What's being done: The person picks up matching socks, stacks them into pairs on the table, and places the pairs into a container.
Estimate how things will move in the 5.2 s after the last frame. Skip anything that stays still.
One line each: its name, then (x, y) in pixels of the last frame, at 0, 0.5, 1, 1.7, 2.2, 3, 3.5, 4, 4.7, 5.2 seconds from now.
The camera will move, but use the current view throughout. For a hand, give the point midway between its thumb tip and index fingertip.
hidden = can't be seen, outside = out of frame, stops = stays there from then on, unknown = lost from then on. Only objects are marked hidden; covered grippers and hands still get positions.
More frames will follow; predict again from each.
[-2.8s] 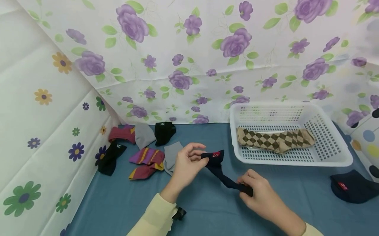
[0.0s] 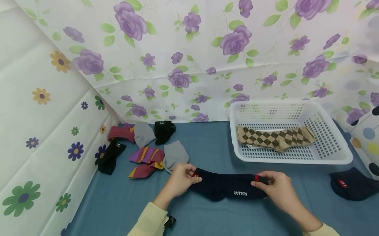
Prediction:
left hand: (198, 174) (198, 176) (198, 175) (204, 178) (206, 182) (204, 176) (160, 147) (127, 145) (125, 148) (164, 154)
right hand: (249, 179) (248, 182) (250, 180) (244, 184) (243, 186) (243, 185) (243, 186) (243, 185) (244, 185) (291, 175)

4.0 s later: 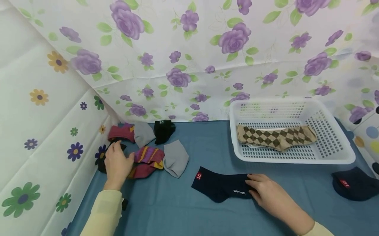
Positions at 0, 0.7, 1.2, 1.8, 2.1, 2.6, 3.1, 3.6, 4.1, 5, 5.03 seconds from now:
navy sock with red logo: (355, 185) (355, 185) (355, 185) (358, 181) (319, 182) (267, 183) (237, 173) (224, 172) (229, 170) (223, 168) (222, 168)
left hand: (127, 145) (125, 148) (164, 154) (195, 176) (198, 177) (205, 174) (227, 177) (228, 168) (222, 163) (226, 161) (226, 161)
right hand: (243, 185) (245, 185) (292, 175) (331, 180) (314, 185) (262, 176) (236, 164) (226, 166) stops

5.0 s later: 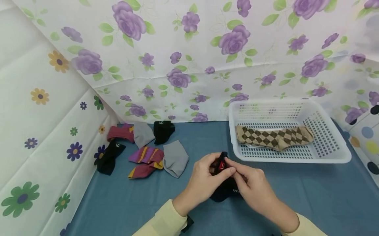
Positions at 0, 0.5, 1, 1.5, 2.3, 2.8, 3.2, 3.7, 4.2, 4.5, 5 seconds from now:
navy sock with red logo: (223, 166) (224, 172) (223, 170) (222, 165) (225, 168) (227, 178) (226, 183) stops
left hand: (226, 160) (223, 161) (213, 153) (198, 146) (188, 156) (199, 166) (201, 172) (201, 174) (200, 169) (204, 172) (200, 173)
right hand: (225, 163) (221, 164) (227, 174) (239, 167) (253, 167) (252, 176) (250, 179) (249, 179) (248, 177) (242, 181) (244, 185)

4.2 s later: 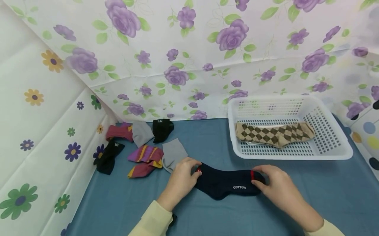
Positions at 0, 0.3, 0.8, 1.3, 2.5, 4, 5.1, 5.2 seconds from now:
navy sock with red logo: (226, 184) (226, 184) (226, 184) (226, 184) (223, 185) (222, 171) (250, 135) (254, 132)
navy sock with red logo: (226, 182) (226, 182) (226, 182) (226, 182) (226, 183) (225, 168) (251, 133) (255, 130)
left hand: (200, 167) (203, 170) (199, 172) (199, 169) (199, 170) (189, 156) (215, 131) (220, 127)
right hand: (248, 175) (242, 179) (244, 182) (244, 178) (248, 179) (255, 162) (283, 127) (287, 124)

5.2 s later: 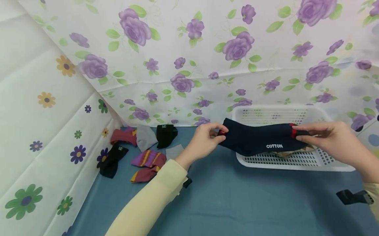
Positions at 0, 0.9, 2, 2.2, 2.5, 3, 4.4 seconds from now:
navy sock with red logo: (259, 140) (281, 142) (277, 142) stops
navy sock with red logo: (259, 139) (281, 141) (277, 141) stops
left hand: (224, 134) (254, 136) (250, 137) (252, 142) (253, 145) (246, 132) (187, 167)
right hand: (291, 133) (298, 132) (289, 137) (289, 140) (288, 140) (275, 132) (240, 183)

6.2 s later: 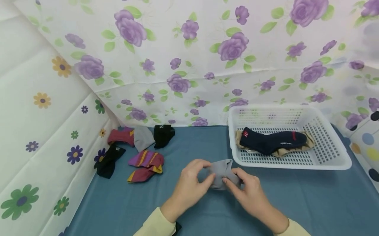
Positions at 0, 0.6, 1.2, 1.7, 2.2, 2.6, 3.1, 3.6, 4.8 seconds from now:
gray sock: (221, 174) (224, 180) (223, 183) (222, 178) (219, 176) (216, 185) (213, 178) (216, 188) (213, 185)
left hand: (212, 169) (223, 178) (220, 176) (223, 184) (213, 171) (208, 165) (188, 157) (186, 174) (189, 173)
right hand: (221, 176) (216, 182) (217, 182) (218, 173) (218, 171) (216, 183) (230, 185) (241, 180) (236, 180)

